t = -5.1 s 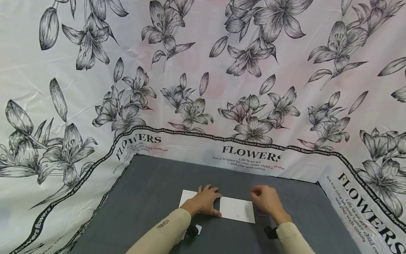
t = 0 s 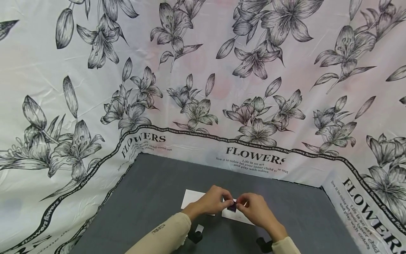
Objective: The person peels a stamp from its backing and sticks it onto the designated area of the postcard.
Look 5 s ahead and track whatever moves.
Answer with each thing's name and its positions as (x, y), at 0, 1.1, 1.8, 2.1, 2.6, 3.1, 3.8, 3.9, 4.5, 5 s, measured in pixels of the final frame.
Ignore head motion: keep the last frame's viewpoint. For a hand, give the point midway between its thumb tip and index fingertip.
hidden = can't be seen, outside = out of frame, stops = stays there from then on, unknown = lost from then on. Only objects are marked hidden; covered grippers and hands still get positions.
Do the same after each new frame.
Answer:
small white stamp backing paper: hidden hidden hidden hidden hidden (236, 203) (237, 203) (238, 203) (247, 202) (254, 205)
right hand: (239, 204) (235, 203) (236, 202) (235, 202) (238, 204) (240, 203) (242, 203) (242, 203) (252, 202) (260, 206)

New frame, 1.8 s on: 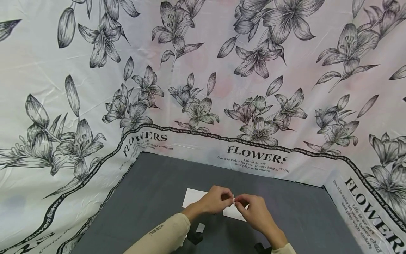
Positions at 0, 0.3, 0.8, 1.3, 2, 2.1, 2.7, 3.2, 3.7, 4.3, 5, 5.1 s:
small white stamp backing paper: hidden hidden hidden (237, 202) (238, 202) (239, 202) (248, 201) (255, 204) (260, 211) (262, 215) (267, 217) (267, 217)
right hand: (237, 201) (236, 201) (239, 203) (241, 202) (243, 202) (243, 202) (253, 201) (261, 205) (266, 211) (269, 214) (275, 217) (275, 217)

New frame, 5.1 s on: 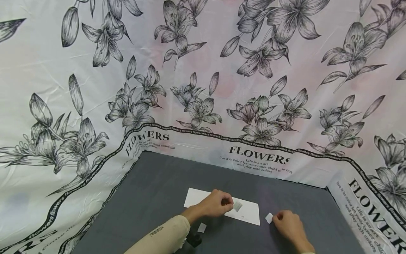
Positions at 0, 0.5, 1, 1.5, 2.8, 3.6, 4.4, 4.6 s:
purple stamp: (237, 206) (238, 206) (237, 206) (236, 204) (235, 207) (237, 208) (246, 200) (248, 200)
left hand: (235, 206) (235, 206) (236, 206) (236, 206) (237, 206) (237, 203) (245, 198) (248, 197)
right hand: (277, 219) (279, 217) (270, 209) (256, 205) (239, 209) (244, 207) (252, 200) (254, 199)

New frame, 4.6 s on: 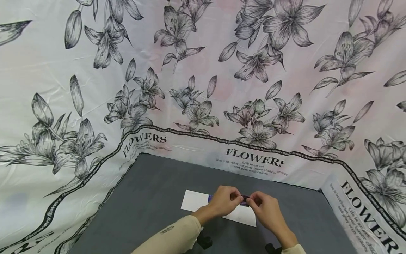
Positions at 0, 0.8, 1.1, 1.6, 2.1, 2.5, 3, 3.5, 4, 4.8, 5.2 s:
purple stamp: (245, 201) (251, 202) (251, 203) (252, 205) (251, 207) stops
left hand: (244, 198) (249, 200) (250, 201) (251, 202) (250, 205) stops
right hand: (251, 200) (257, 201) (257, 202) (258, 204) (258, 206) (258, 208) stops

